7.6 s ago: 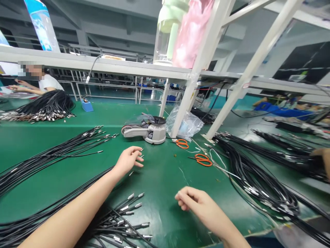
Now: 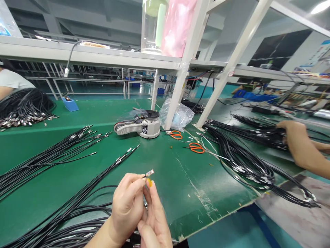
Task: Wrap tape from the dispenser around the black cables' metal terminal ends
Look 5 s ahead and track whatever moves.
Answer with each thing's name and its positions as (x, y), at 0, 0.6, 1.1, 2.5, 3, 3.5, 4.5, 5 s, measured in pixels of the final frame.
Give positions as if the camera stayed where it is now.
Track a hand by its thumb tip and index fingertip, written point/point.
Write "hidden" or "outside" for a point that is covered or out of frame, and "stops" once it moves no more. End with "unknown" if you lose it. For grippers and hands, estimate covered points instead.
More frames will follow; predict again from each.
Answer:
black cable with metal terminal: (146, 176) (146, 175) (146, 174) (146, 176) (146, 178) (148, 178) (158, 193) (162, 203)
small yellow tape piece: (149, 182) (150, 180) (150, 179) (148, 176) (147, 178) (149, 178) (160, 192) (161, 196)
left hand: (140, 185)/(149, 182) (140, 184)/(151, 179) (139, 184)/(151, 176) (143, 177)/(147, 179) (146, 177)/(145, 185) (149, 179)/(146, 189) (158, 193)/(159, 198) (158, 197)/(162, 210)
right hand: (139, 220)/(148, 186) (139, 222)/(148, 183) (138, 218)/(148, 182) (150, 180)/(149, 186) (150, 181)/(149, 187) (152, 181)/(150, 187) (164, 190)/(168, 197) (165, 201)/(169, 208)

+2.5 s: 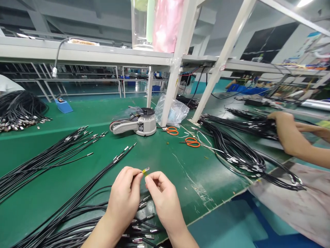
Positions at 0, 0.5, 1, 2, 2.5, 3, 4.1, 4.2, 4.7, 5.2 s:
black cable with metal terminal: (143, 172) (143, 174) (145, 174) (155, 187) (159, 197) (152, 196) (161, 199) (161, 199) (162, 203) (160, 198)
small yellow tape piece: (145, 172) (144, 174) (145, 174) (156, 187) (158, 190) (159, 193) (164, 199) (164, 199) (166, 203) (164, 198)
left hand: (140, 174)/(143, 176) (142, 174)/(142, 182) (146, 174)/(143, 185) (155, 187)/(156, 193) (155, 192)/(159, 204) (143, 197)/(147, 205) (162, 200)/(159, 214) (162, 201)/(161, 214) (162, 201)/(161, 213) (158, 200)/(163, 196)
right hand: (147, 176)/(146, 182) (147, 176)/(146, 182) (148, 176)/(147, 183) (161, 184)/(165, 191) (162, 195)/(166, 201) (164, 187)/(168, 196) (168, 195)/(172, 203) (168, 196)/(172, 204) (169, 198)/(173, 206) (168, 195)/(172, 204)

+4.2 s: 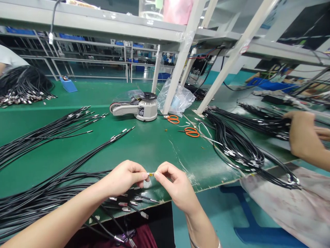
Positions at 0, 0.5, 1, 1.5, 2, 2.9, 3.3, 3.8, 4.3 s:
black cable with metal terminal: (148, 174) (149, 178) (148, 174) (148, 174) (144, 174) (145, 178) (147, 179) (149, 186) (144, 187)
left hand: (149, 176)/(146, 186) (148, 176)/(147, 185) (145, 174)/(151, 173) (144, 175)/(150, 173) (144, 174)/(143, 182) (146, 180)/(142, 188) (147, 179)/(142, 190) (148, 187)/(147, 196) (121, 166)/(123, 165)
right hand: (155, 172)/(157, 179) (156, 174)/(158, 181) (155, 171)/(158, 179) (151, 171)/(154, 179) (152, 172)/(155, 180) (151, 173)/(153, 182) (152, 175)/(154, 183) (152, 183)/(156, 193) (163, 176)/(160, 177)

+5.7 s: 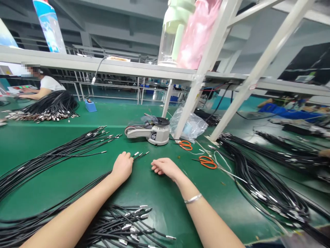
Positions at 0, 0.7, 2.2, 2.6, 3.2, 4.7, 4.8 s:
black cable with metal terminal: (134, 157) (159, 162) hidden hidden (151, 174) stops
small yellow tape piece: hidden hidden hidden hidden (174, 120) (158, 185) (160, 186)
left hand: (134, 159)/(134, 164) (157, 162)/(162, 165) unknown
right hand: (151, 160)/(152, 165) (160, 160)/(161, 160) (174, 114)/(175, 115) (169, 116)/(169, 117) (177, 119)/(173, 120) (170, 188)/(167, 181) (164, 184)/(163, 180)

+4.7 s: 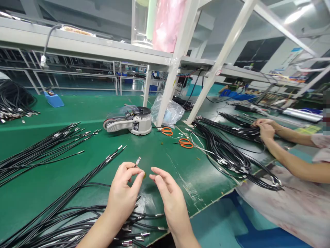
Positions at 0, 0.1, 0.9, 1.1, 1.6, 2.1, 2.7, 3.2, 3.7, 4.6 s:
black cable with metal terminal: (136, 165) (138, 167) (140, 168) (141, 169) (143, 173) (144, 173) (144, 172) (146, 171) (143, 173) (143, 173)
small yellow tape piece: (144, 175) (146, 175) (148, 177) (154, 176) (149, 177) (149, 178) (149, 177) (149, 176) (147, 175) (147, 173)
left hand: (142, 173)/(144, 175) (143, 175)/(145, 175) (146, 176)/(147, 178) (141, 173)/(140, 167) (139, 179)/(148, 177) (139, 180)/(150, 176) (139, 181)/(150, 174) (139, 180)/(149, 172) (142, 176)/(145, 173) (141, 176)/(145, 178)
right hand: (156, 175)/(153, 169) (150, 173)/(148, 169) (150, 177)/(150, 180) (155, 176)/(153, 176) (153, 185)/(146, 175) (152, 184)/(145, 175) (153, 184)/(146, 175) (153, 182)/(145, 174) (148, 176)/(144, 173) (148, 173)/(146, 177)

